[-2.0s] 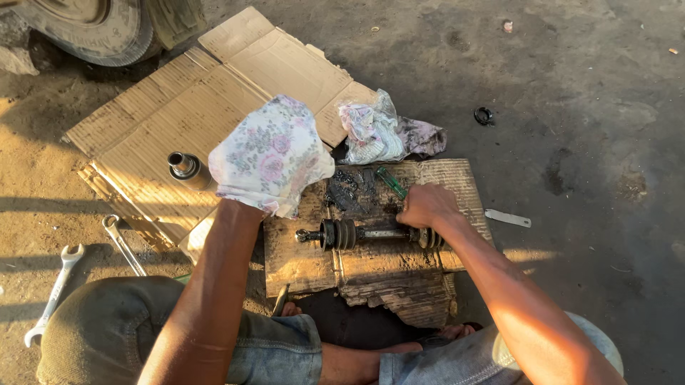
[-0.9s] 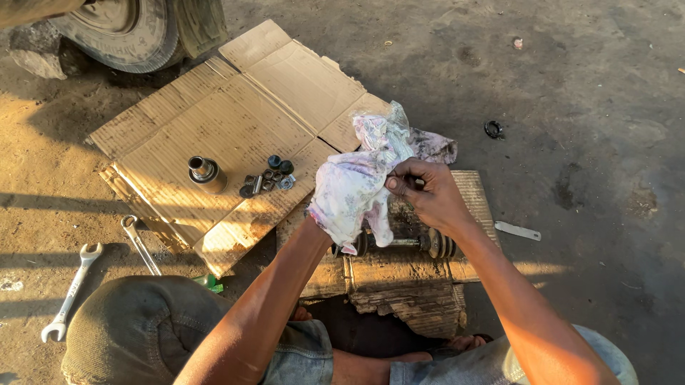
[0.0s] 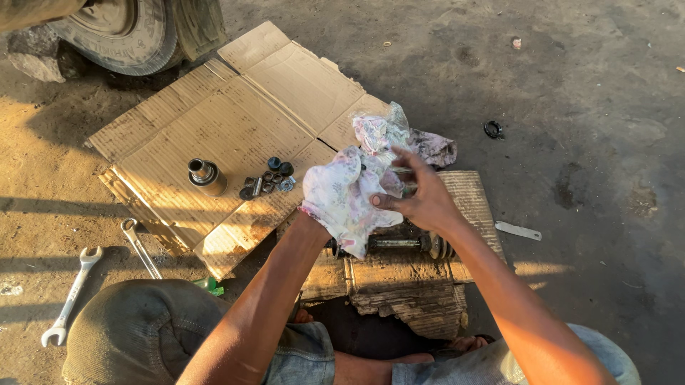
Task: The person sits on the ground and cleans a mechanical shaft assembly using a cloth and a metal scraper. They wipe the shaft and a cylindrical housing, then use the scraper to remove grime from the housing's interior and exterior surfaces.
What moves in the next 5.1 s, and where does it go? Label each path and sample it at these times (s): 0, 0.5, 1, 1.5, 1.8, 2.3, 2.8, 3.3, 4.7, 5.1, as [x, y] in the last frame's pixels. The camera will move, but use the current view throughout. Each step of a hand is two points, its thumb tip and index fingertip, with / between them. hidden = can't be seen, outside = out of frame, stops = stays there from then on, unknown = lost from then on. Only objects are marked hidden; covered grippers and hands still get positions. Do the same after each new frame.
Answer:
white floral cloth: [345, 199] [344, 198] [360, 196] [356, 199] [356, 206] [355, 204] [364, 212] [361, 211] [349, 204] [350, 195]
left hand: [366, 171]/[381, 164] [359, 181]/[357, 175] [354, 170]/[362, 168] [360, 187]/[366, 182] [365, 186]/[376, 179] [378, 189]/[378, 190] [378, 206]/[379, 193] [374, 203]/[375, 187] [360, 187]/[368, 182] [336, 174]/[354, 168]
right hand: [372, 202]/[388, 155] [377, 199]/[382, 198] [394, 179]/[403, 179] [383, 178]/[382, 169] [376, 192]/[380, 176] [384, 191]/[386, 183] [387, 197]/[391, 193] [387, 197]/[390, 193] [379, 191]/[382, 191] [394, 187]/[395, 182]

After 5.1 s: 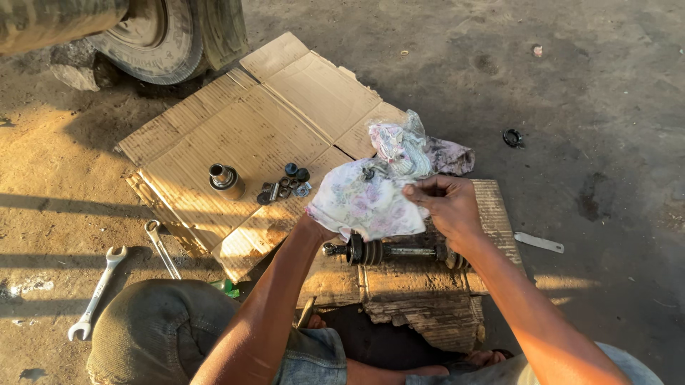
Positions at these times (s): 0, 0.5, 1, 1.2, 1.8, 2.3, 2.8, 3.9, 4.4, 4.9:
white floral cloth: [366, 201] [364, 208] [363, 198] [361, 202] [366, 199] [307, 171] [261, 159] [464, 173] [368, 192] [524, 205]
small round metal cap: [368, 172] [385, 181] hidden hidden hidden [378, 165] hidden hidden hidden hidden
left hand: [353, 180]/[370, 174] [375, 187]/[385, 184] [371, 185]/[383, 181] [384, 194]/[385, 188] [399, 197]/[393, 183] [329, 145]/[338, 143] [275, 145]/[279, 135] [412, 195]/[412, 179] [347, 181]/[357, 170] [309, 131]/[333, 138]
right hand: [410, 193]/[411, 188] [385, 193]/[387, 182] [402, 192]/[400, 184] [397, 190]/[394, 178] [395, 175]/[404, 180] [382, 175]/[385, 166] [323, 186]/[321, 170] [464, 160]/[451, 153] [364, 220]/[375, 210] [517, 224]/[512, 198]

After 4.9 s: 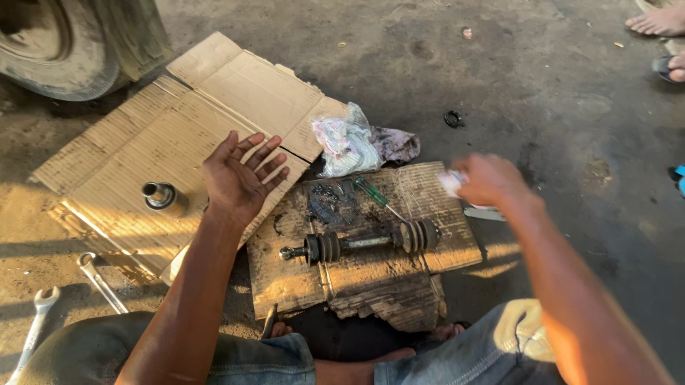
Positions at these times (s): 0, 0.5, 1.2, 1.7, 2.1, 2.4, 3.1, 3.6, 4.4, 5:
white floral cloth: [453, 182] [460, 271] stops
dirty purple-grey rag: [395, 144] [395, 144] [388, 140] [354, 251] [336, 235] [373, 245] [313, 245] [308, 231] [306, 224] [298, 202]
steel axle shaft: [365, 243] [365, 243] [365, 243] [359, 239] [355, 236] [347, 243] [291, 246] [289, 236] [285, 228] [282, 194]
ribbed rubber boot with black ring: [322, 248] [322, 248] [322, 248] [316, 245] [311, 243] [301, 248] [238, 253] [235, 252] [230, 246] [318, 242]
ribbed rubber boot: [416, 235] [416, 235] [416, 235] [411, 234] [408, 233] [406, 236] [353, 239] [349, 219] [345, 210] [238, 145]
left hand: [234, 133]/[262, 138] [263, 149]/[272, 158] [267, 148]/[275, 157] [347, 229]/[341, 214] [366, 251]/[355, 238] [355, 251]/[349, 248] [299, 258]/[289, 258] [298, 239]/[291, 247] [294, 231]/[287, 237] [299, 179]/[303, 175]
right hand: [453, 200]/[447, 176] [431, 194]/[428, 179] [408, 139]/[410, 129] [379, 257]/[362, 229] [412, 206]/[418, 193] [410, 199]/[418, 186] [383, 225]/[380, 218] [380, 225]/[371, 208] [389, 214]/[376, 196] [361, 228]/[361, 203]

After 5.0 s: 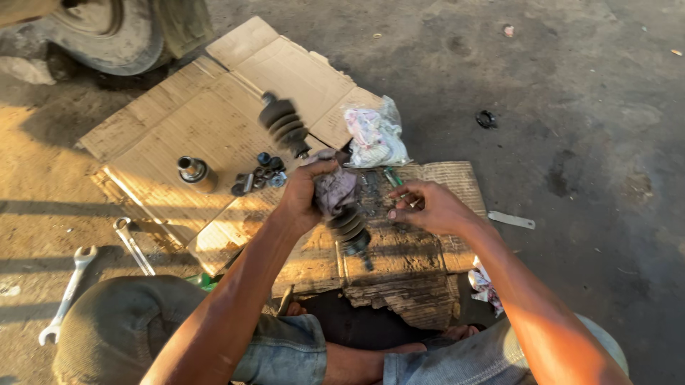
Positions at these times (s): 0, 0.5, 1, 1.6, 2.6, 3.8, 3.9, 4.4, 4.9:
dirty purple-grey rag: [335, 185] [323, 180] [297, 168] [280, 163] [287, 157] [295, 140] [276, 138] [272, 147] [275, 149]
steel axle shaft: [317, 178] [306, 177] [299, 178] [288, 181] [286, 168] [298, 160] [283, 158] [285, 167] [288, 167]
ribbed rubber boot with black ring: [348, 228] [354, 209] [368, 213] [370, 238] [361, 222] [360, 231] [368, 214] [373, 225] [376, 240]
ribbed rubber boot: [284, 124] [260, 146] [228, 142] [214, 127] [213, 114] [229, 71] [194, 92] [184, 108] [214, 113]
left hand: [335, 164]/[339, 161] [318, 153]/[320, 159] [288, 140]/[287, 150] [282, 143]/[278, 144] [284, 124]/[283, 134] [301, 124]/[295, 121] [276, 115]/[273, 117] [266, 122]/[262, 125] [271, 121]/[272, 127]
right hand: [391, 219]/[392, 195] [343, 241]/[366, 207] [358, 240]/[375, 217] [350, 237]/[358, 226] [346, 243]/[366, 212] [350, 244]/[365, 237] [352, 233]/[363, 220] [351, 247]/[351, 204] [350, 239]/[353, 232]

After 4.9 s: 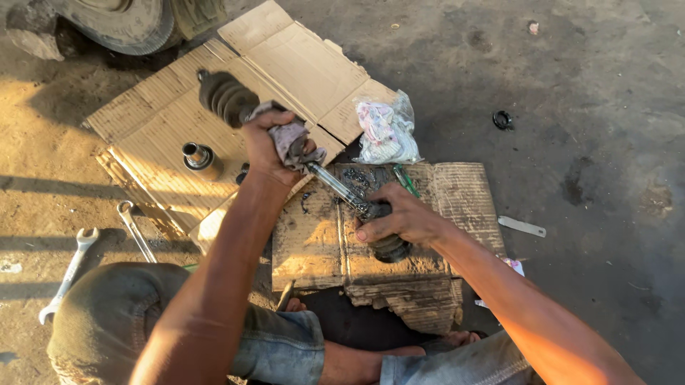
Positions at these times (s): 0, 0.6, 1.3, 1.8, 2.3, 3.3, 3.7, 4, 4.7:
dirty purple-grey rag: [289, 139] [302, 128] [286, 106] [247, 113] [229, 121] [234, 119] [222, 113] [228, 117] [203, 110]
steel axle shaft: [302, 158] [308, 148] [298, 131] [277, 149] [269, 158] [270, 157] [268, 147] [268, 151] [251, 142]
ribbed rubber boot with black ring: [386, 237] [394, 232] [381, 201] [375, 222] [381, 244] [379, 230] [387, 217] [370, 241] [351, 228]
ribbed rubber boot: [229, 99] [213, 55] [208, 55] [179, 69] [169, 95] [168, 87] [159, 90] [164, 99] [136, 93]
left hand: [286, 110]/[287, 116] [305, 103]/[302, 104] [284, 79]/[275, 84] [244, 85]/[239, 94] [224, 93]/[224, 100] [227, 94]/[219, 100] [214, 88]/[214, 93] [214, 94]/[214, 99] [190, 83]/[188, 87]
right hand: [360, 234]/[363, 227] [366, 228]/[370, 222] [366, 209]/[380, 207] [368, 239]/[373, 208] [363, 237]/[372, 210] [355, 236]/[373, 236] [365, 221]/[372, 218] [361, 222]/[349, 221] [361, 202]/[347, 199]

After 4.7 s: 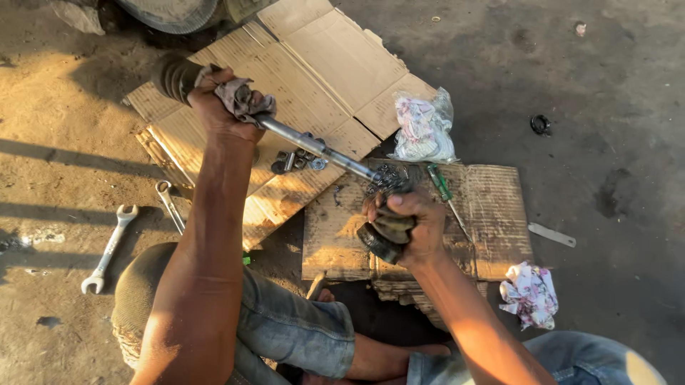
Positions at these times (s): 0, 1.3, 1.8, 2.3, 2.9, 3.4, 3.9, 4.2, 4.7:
dirty purple-grey rag: [240, 98] [384, 143] [411, 191] [355, 186] [311, 153] [278, 141] [278, 141] [284, 129] [302, 151]
steel axle shaft: [289, 134] [358, 167] [397, 192] [388, 171] [347, 160] [326, 160] [338, 147] [344, 108] [347, 148]
ribbed rubber boot with black ring: [387, 227] [421, 229] stops
ribbed rubber boot: [178, 78] [393, 68] [460, 162] [499, 160] [461, 179] [445, 219] [456, 175] [471, 191] [449, 175]
left hand: [229, 70]/[227, 75] [405, 139]/[402, 115] [423, 215]/[410, 198] [348, 201]/[347, 182] [301, 158]/[288, 155] [283, 142]/[258, 133] [272, 137]/[259, 142] [289, 137]/[274, 137] [297, 160]/[280, 153]
right hand: [398, 202]/[383, 197] [427, 235]/[448, 160] [450, 181]/[500, 117] [513, 158]/[542, 133] [439, 199]/[447, 163] [428, 224]/[426, 198] [432, 170]/[448, 163] [469, 166]/[478, 166] [427, 177]/[458, 145]

